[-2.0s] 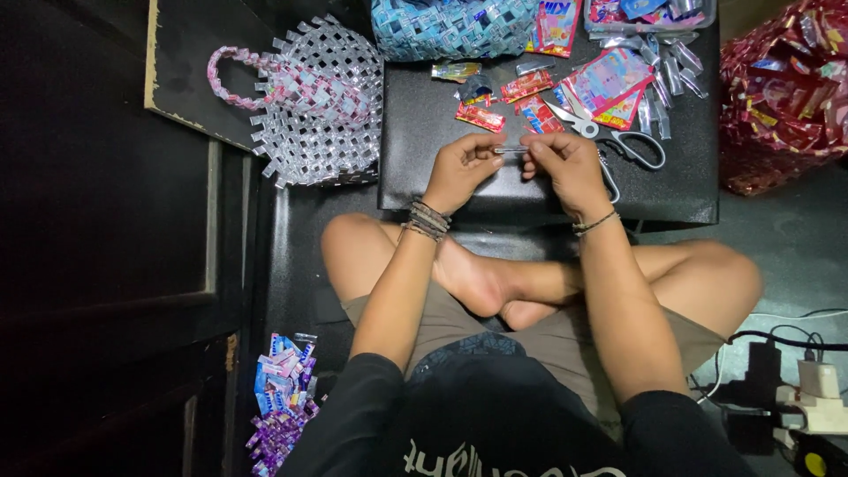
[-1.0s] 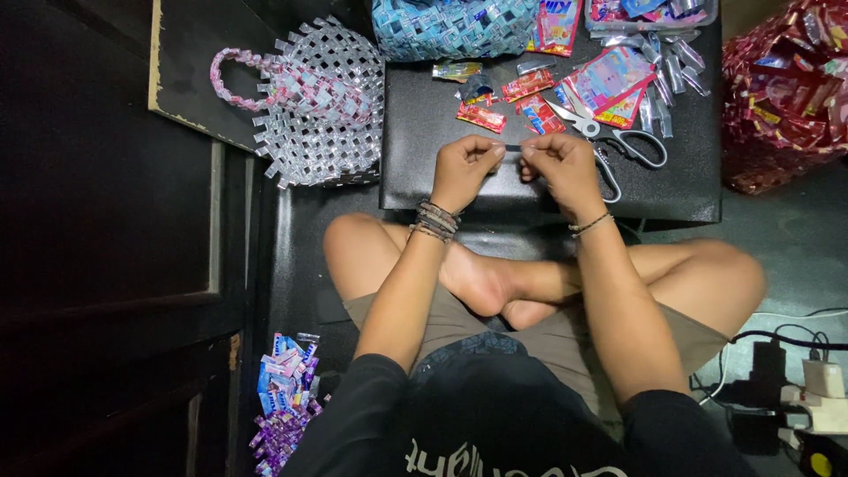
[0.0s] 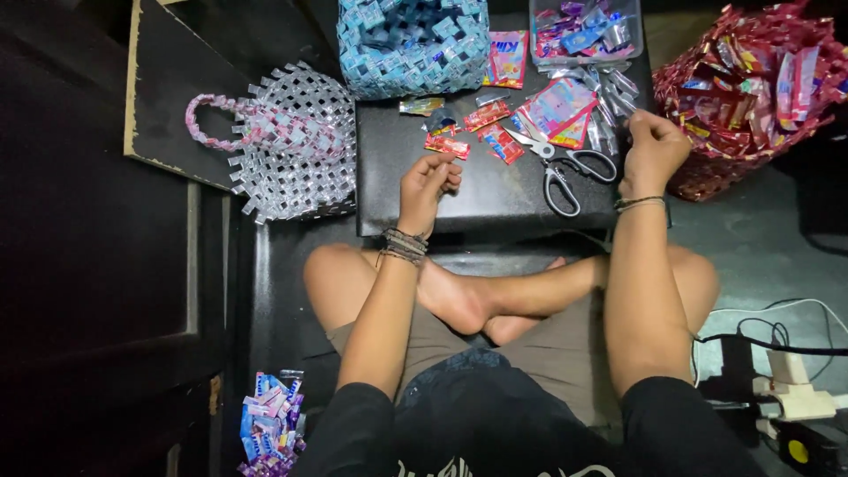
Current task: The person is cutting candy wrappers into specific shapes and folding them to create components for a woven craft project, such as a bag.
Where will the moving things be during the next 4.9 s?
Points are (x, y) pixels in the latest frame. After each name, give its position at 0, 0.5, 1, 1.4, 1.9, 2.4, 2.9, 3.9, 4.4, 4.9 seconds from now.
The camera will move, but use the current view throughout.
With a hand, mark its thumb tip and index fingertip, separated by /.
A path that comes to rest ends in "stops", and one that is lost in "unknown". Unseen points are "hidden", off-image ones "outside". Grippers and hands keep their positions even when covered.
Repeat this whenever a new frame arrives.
red and blue candy wrapper: (501, 143) (501, 143) (501, 143) (501, 143) (477, 152) (472, 147) (459, 160) (455, 179) (466, 175) (448, 179)
left hand: (444, 164)/(451, 155) (444, 165)/(450, 156) (443, 165)/(449, 156) (442, 168)/(448, 160) (440, 171)/(447, 163) (440, 168)/(447, 159) (459, 176)/(456, 164) (453, 182)/(454, 188) (460, 184)/(461, 182) (461, 185)/(473, 185)
right hand: (636, 115)/(635, 113) (639, 133)/(638, 123) (585, 143)/(580, 140) (476, 185)/(476, 167) (488, 169)/(504, 157) (487, 163)/(500, 161) (470, 168)/(473, 172) (462, 196)/(463, 196) (473, 180)/(471, 188) (456, 202)/(455, 205)

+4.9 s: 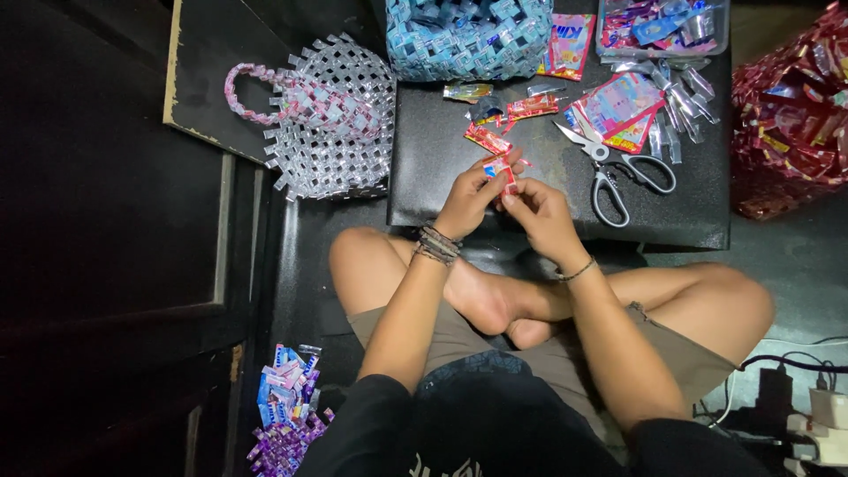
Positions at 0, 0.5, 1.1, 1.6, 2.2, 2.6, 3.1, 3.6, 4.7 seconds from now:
red and blue candy wrapper: (500, 174) (510, 179) (512, 177) (511, 176) (514, 181) (518, 184) (518, 183) (519, 184) (514, 179)
black and grey scissors: (610, 160) (610, 160) (608, 159) (605, 170) (586, 197) (573, 204) (573, 202) (573, 203) (604, 177)
left hand: (509, 180)/(521, 181) (518, 174)/(532, 178) (518, 182)/(522, 201) (513, 186)/(530, 188) (514, 193)/(527, 195) (523, 192)/(520, 213) (523, 192)/(522, 211) (524, 194)/(522, 213) (520, 196)/(536, 171)
right hand: (501, 197)/(499, 199) (554, 213)/(551, 193) (612, 201)/(627, 161) (614, 201)/(629, 159) (596, 233)/(588, 190) (577, 237)/(572, 197) (578, 233)/(573, 197) (579, 232)/(573, 200) (617, 208)/(619, 160)

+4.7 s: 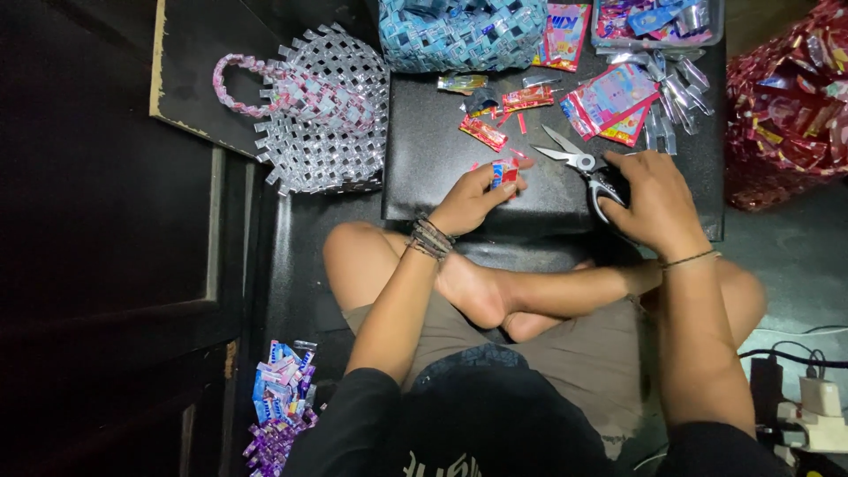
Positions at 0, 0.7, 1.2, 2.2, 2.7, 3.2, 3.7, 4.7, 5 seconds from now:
black and grey scissors: (595, 171) (597, 170) (597, 170) (597, 170) (597, 170) (584, 176) (568, 200) (561, 203) (563, 204)
left hand: (511, 190)/(527, 164) (515, 195)/(520, 150) (510, 181)/(508, 143) (500, 174)/(507, 169) (491, 167)/(503, 172) (496, 176)/(508, 178) (499, 187)/(512, 181) (501, 187)/(514, 189) (501, 189)/(513, 192)
right hand: (608, 202)/(610, 154) (509, 171)/(514, 161) (524, 183)/(522, 176) (500, 183)/(505, 187) (532, 196)/(525, 195) (600, 204)/(604, 162) (589, 228)/(579, 192) (568, 232)/(567, 198) (572, 233)/(570, 199)

